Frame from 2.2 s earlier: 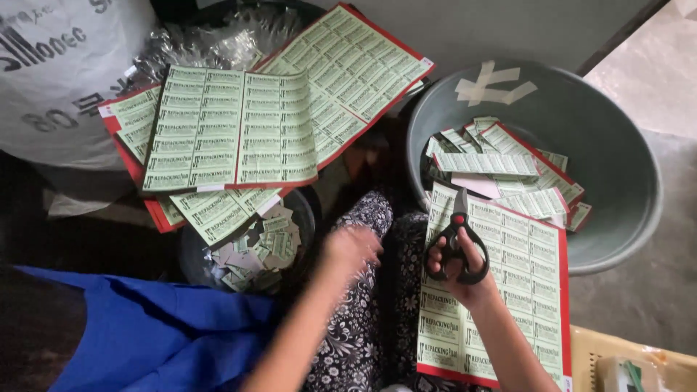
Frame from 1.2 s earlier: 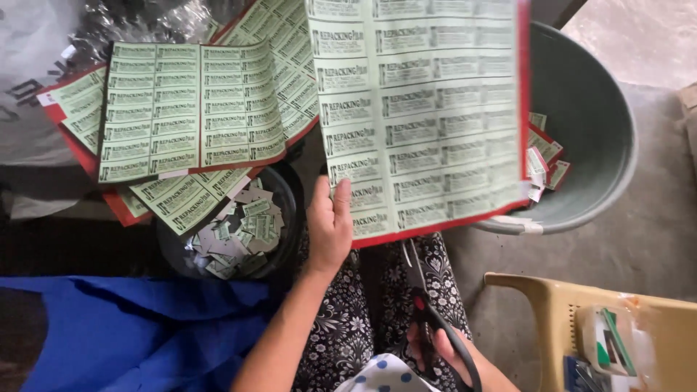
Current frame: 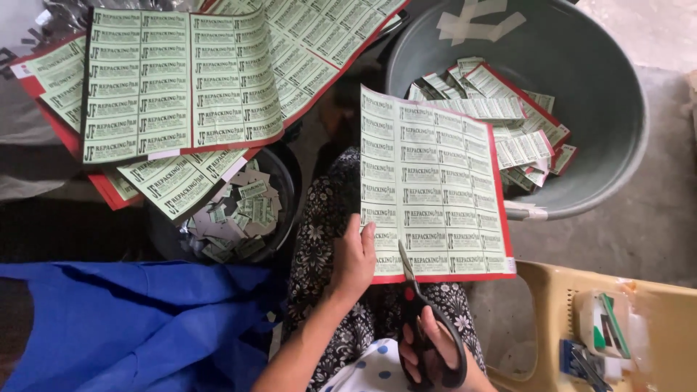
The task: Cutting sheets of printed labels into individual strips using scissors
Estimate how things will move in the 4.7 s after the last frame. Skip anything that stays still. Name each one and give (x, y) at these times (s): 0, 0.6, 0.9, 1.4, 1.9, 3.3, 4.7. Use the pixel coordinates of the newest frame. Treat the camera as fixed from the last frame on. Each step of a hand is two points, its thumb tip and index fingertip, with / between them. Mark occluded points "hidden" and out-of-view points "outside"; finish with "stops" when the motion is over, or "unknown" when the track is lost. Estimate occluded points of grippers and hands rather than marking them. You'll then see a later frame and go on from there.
black-handled scissors: (412, 294) (417, 275) (418, 264) (420, 300) (415, 278) (405, 206) (544, 175)
green label sheet with red border: (433, 191) (441, 205) (442, 209) (433, 247) (441, 255) (455, 256) (413, 202)
green label strip with red ends: hidden hidden hidden hidden hidden (380, 270) (557, 120)
left hand: (372, 223)/(374, 235) (379, 239)/(378, 253) (380, 243)/(381, 254) (375, 214)/(371, 224) (375, 225)/(375, 235) (376, 221)/(371, 222) (356, 221)/(356, 226)
right hand: (428, 306)/(408, 341) (430, 284)/(409, 321) (429, 275)/(395, 293) (426, 312)/(403, 351) (420, 290)/(388, 292) (400, 201)/(404, 249) (543, 168)/(514, 189)

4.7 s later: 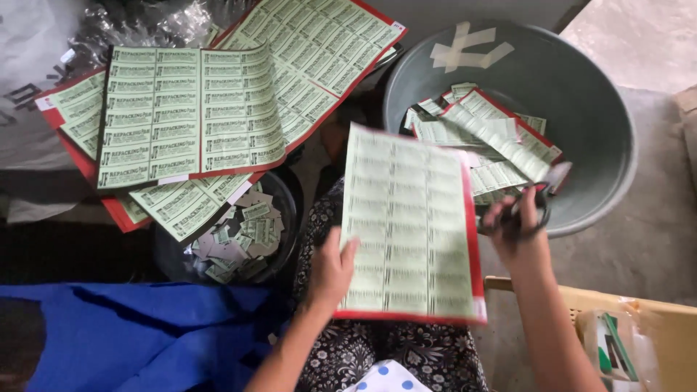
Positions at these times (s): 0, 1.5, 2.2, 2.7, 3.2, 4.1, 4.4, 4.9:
black-handled scissors: (534, 196) (412, 288) (415, 285) (419, 280) (421, 289) (411, 286) (409, 271) (408, 251)
green label sheet with red border: (408, 223) (405, 116) (425, 170) (429, 188) (416, 228) (418, 262) (422, 268) (425, 268)
left hand: (355, 242)/(354, 247) (340, 175)/(338, 192) (363, 211)/(364, 220) (370, 225)/(368, 239) (376, 238)/(372, 236) (373, 240)/(363, 251) (373, 244)/(364, 253) (375, 241)/(365, 236)
right hand: (533, 190)/(506, 210) (428, 316)/(411, 337) (425, 303)/(406, 333) (428, 298)/(412, 326) (424, 308)/(404, 329) (417, 311)/(393, 296) (414, 283)/(413, 308) (406, 257)/(391, 273)

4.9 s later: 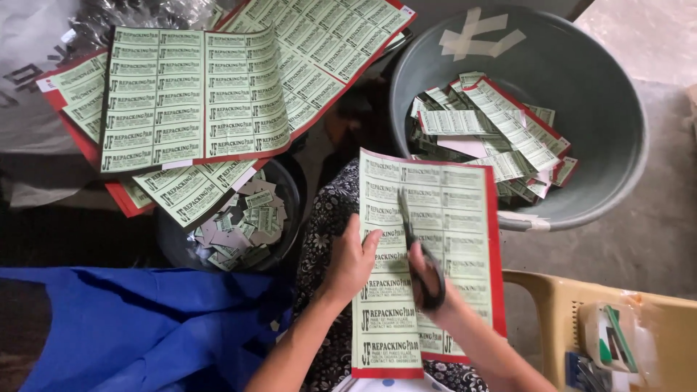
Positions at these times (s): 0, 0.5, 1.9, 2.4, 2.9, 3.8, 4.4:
black-handled scissors: (413, 242) (407, 209) (525, 201) (421, 290) (418, 278) (420, 274) (425, 261)
green label sheet with red border: (430, 259) (441, 254) (407, 206) (383, 103) (394, 112) (413, 174) (420, 204)
green label strip with red ends: hidden (381, 265) (516, 145) stops
left hand: (380, 231)/(371, 226) (373, 227)/(358, 211) (369, 219)/(371, 220) (345, 151)/(341, 169) (352, 159)/(349, 177) (374, 208)/(372, 223) (387, 230)/(382, 247)
right hand: (411, 248)/(395, 263) (405, 205)/(387, 231) (535, 212)/(495, 225) (440, 318)/(412, 333) (429, 309)/(419, 331) (429, 291)/(409, 320) (433, 276)/(408, 298)

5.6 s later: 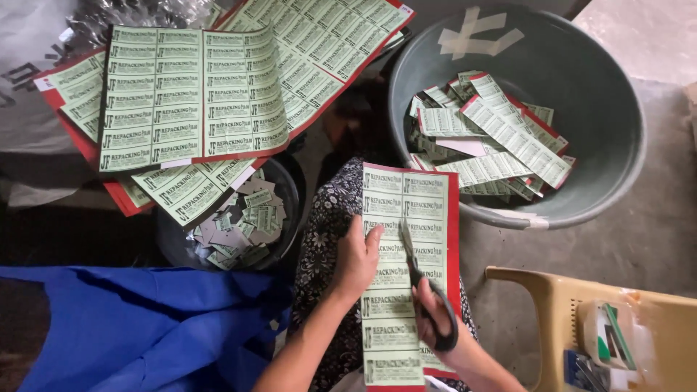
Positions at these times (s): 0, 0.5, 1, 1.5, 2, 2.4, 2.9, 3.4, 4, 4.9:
black-handled scissors: (416, 274) (408, 251) (402, 228) (459, 235) (485, 188) (514, 175) (470, 209) (440, 307) (467, 339) (408, 299)
green label sheet with red border: (409, 267) (405, 270) (408, 270) (419, 243) (452, 225) (463, 118) stops
green label sheet with black and red border: (194, 98) (194, 98) (194, 98) (194, 98) (194, 98) (194, 98) (216, 92) (329, 129) (473, 106) (421, 171)
green label strip with red ends: hidden hidden (382, 282) (389, 262) (429, 217) (467, 105) stops
left hand: (378, 226)/(374, 236) (376, 230)/(371, 243) (367, 232)/(368, 235) (367, 225)/(361, 237) (390, 202)/(375, 187) (149, 115)/(112, 98) (124, 133)/(116, 120) (304, 200)/(309, 195) (366, 182)/(365, 171) (361, 224)/(362, 222)
right hand: (419, 298)/(417, 304) (410, 263)/(390, 273) (396, 231)/(406, 243) (436, 236)/(444, 243) (450, 214)/(463, 204) (496, 166)/(496, 178) (463, 226)/(455, 233) (470, 352)/(434, 333) (436, 362)/(453, 332) (426, 317)/(404, 348)

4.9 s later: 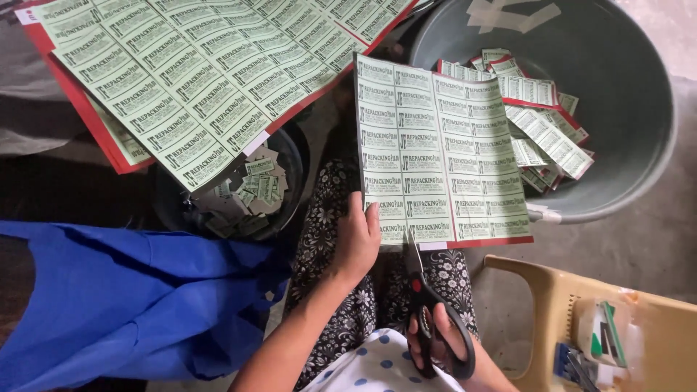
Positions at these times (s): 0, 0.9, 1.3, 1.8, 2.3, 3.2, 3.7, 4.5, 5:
black-handled scissors: (419, 285) (419, 274) (419, 268) (417, 274) (415, 259) (411, 204) (408, 184) (401, 164) (446, 161)
green label sheet with black and red border: (441, 152) (448, 181) (444, 198) (443, 218) (443, 225) (443, 227) (446, 227) (494, 246) (494, 246)
green label strip with black edge: hidden hidden hidden hidden hidden hidden (378, 234) (367, 232) (404, 197)
left hand: (376, 205)/(377, 203) (380, 230)/(376, 235) (380, 237)/(376, 240) (378, 207)/(371, 216) (376, 212)/(371, 218) (376, 212)/(373, 209) (374, 209)/(371, 205) (370, 204)/(362, 193) (365, 194)/(374, 194)
right hand: (437, 305)/(411, 333) (427, 287)/(409, 310) (423, 287)/(404, 313) (430, 286)/(406, 328) (420, 277)/(403, 299) (419, 210)/(397, 221) (410, 185)/(388, 217) (409, 160)/(389, 199) (405, 181)/(417, 187)

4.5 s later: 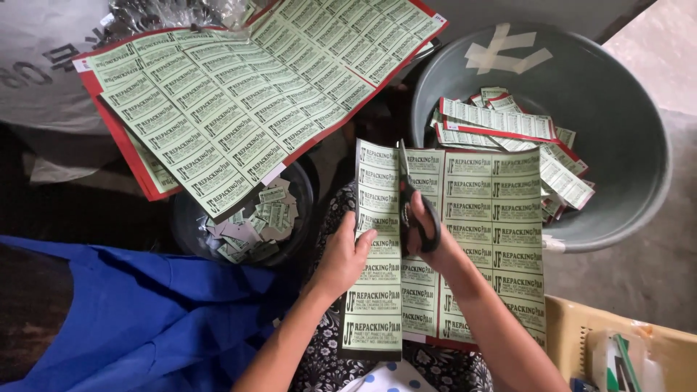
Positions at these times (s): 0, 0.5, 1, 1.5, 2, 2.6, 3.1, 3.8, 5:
black-handled scissors: (406, 192) (448, 189) (517, 209) (537, 193) (539, 256) (427, 293) (424, 292) (422, 299) (434, 273)
green label sheet with black and red border: (474, 248) (474, 248) (474, 248) (462, 234) (452, 186) (460, 114) (453, 120) (456, 182) (479, 238)
green label strip with black edge: (375, 250) (407, 219) (517, 171) (543, 160) (574, 178) stops
left hand: (377, 229)/(369, 219) (373, 219)/(381, 220) (448, 276)/(425, 255) (385, 244)/(387, 247) (376, 204)/(379, 205) (373, 162)/(368, 162) (372, 166)/(368, 166) (382, 205)/(380, 206) (401, 246)/(399, 248)
right hand: (413, 189)/(395, 225) (410, 208)/(421, 213) (519, 182)/(526, 195) (549, 175)/(542, 188) (541, 274)/(503, 279) (444, 327)/(406, 331) (443, 325)/(411, 333) (432, 319)/(409, 342) (442, 291)/(415, 288)

